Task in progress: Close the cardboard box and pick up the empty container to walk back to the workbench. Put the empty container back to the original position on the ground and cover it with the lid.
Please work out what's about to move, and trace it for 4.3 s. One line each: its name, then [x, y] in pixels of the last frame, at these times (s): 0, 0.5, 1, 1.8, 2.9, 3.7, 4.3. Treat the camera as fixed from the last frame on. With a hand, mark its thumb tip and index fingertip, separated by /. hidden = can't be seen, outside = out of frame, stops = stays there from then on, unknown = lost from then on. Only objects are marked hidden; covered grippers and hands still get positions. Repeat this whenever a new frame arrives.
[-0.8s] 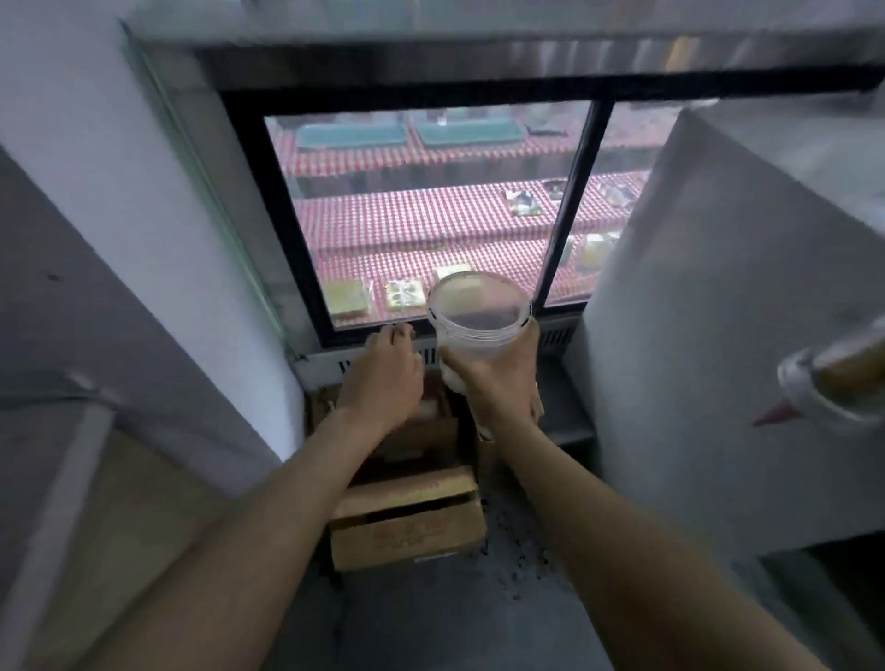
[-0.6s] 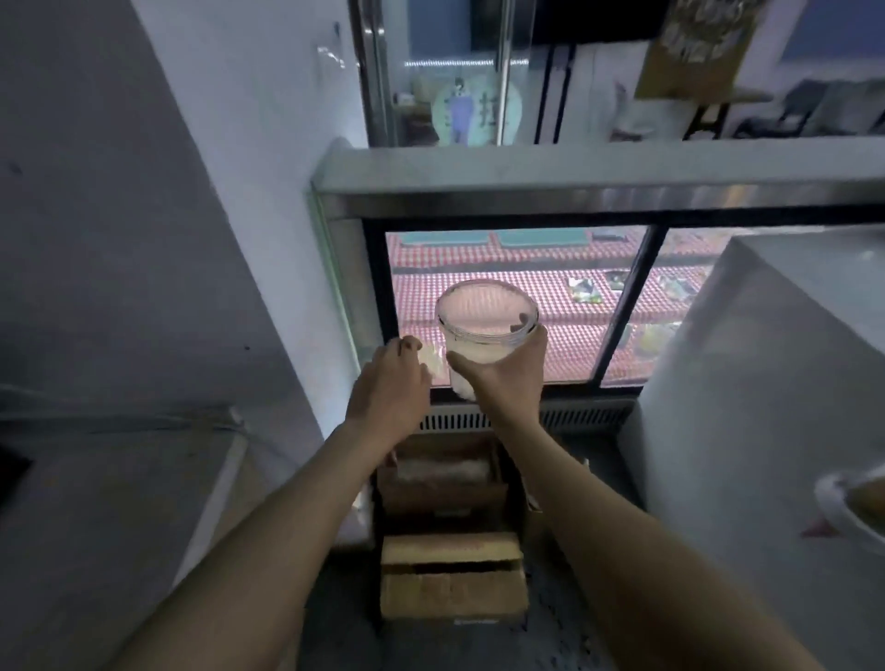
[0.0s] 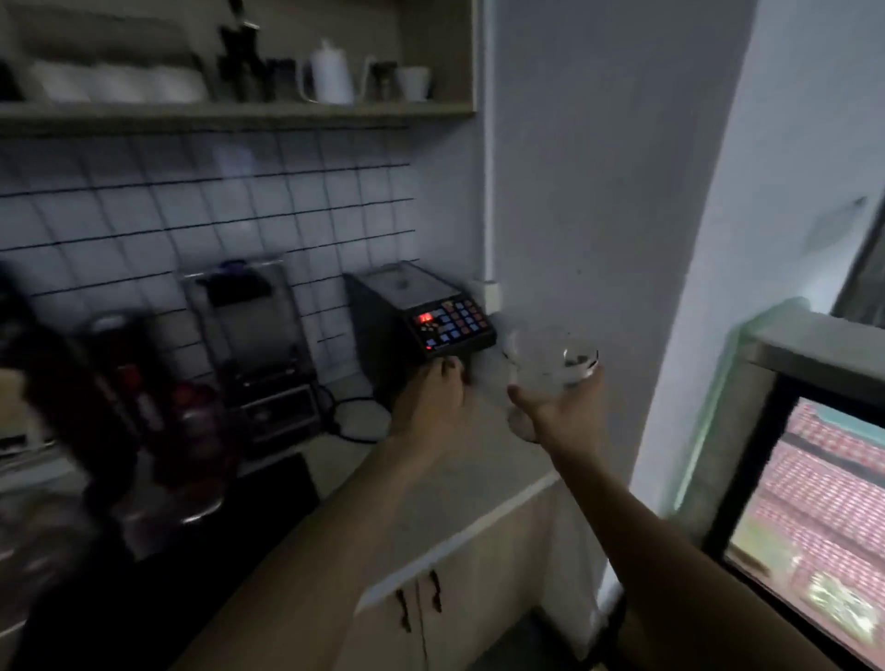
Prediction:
clear plastic container: [548, 376] outside hidden hidden hidden hidden hidden
left hand: [461, 380]/[454, 367] outside unknown
right hand: [509, 390]/[556, 350] outside unknown

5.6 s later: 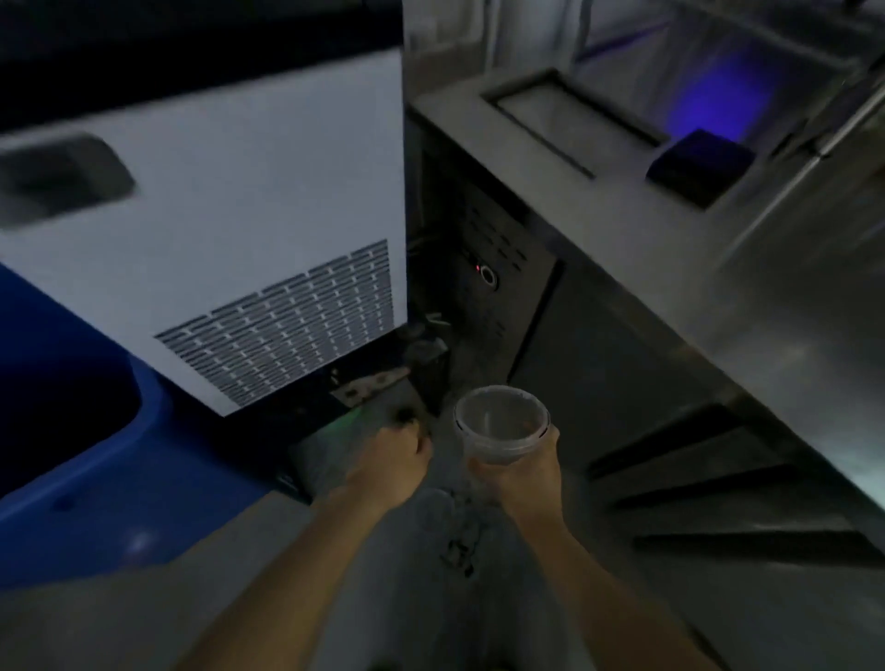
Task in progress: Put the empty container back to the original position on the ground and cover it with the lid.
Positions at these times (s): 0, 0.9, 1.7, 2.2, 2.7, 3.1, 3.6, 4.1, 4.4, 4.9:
clear plastic container: [501, 433] [464, 459] [463, 467] [463, 467] [463, 467] [463, 467] [463, 467] [463, 467] [461, 467] [423, 440]
clear round plastic lid: [438, 512] [438, 512] [434, 509] [423, 485] [461, 447] [467, 458] [464, 457] [463, 457] [462, 457] [422, 427]
left hand: [423, 435]/[410, 454] [432, 476]/[427, 462] [425, 491]/[419, 474] [410, 475]/[410, 470] [447, 449]/[444, 443] [453, 454]/[447, 446] [447, 455]/[445, 453] [444, 453]/[451, 458] [443, 452]/[445, 457] [405, 431]/[405, 432]
right hand: [462, 453]/[525, 416] [448, 475]/[473, 451] [437, 531]/[441, 515] [435, 504]/[436, 506] [477, 451]/[480, 448] [483, 463]/[488, 461] [479, 457]/[484, 454] [478, 457]/[481, 459] [476, 457]/[476, 457] [435, 433]/[438, 429]

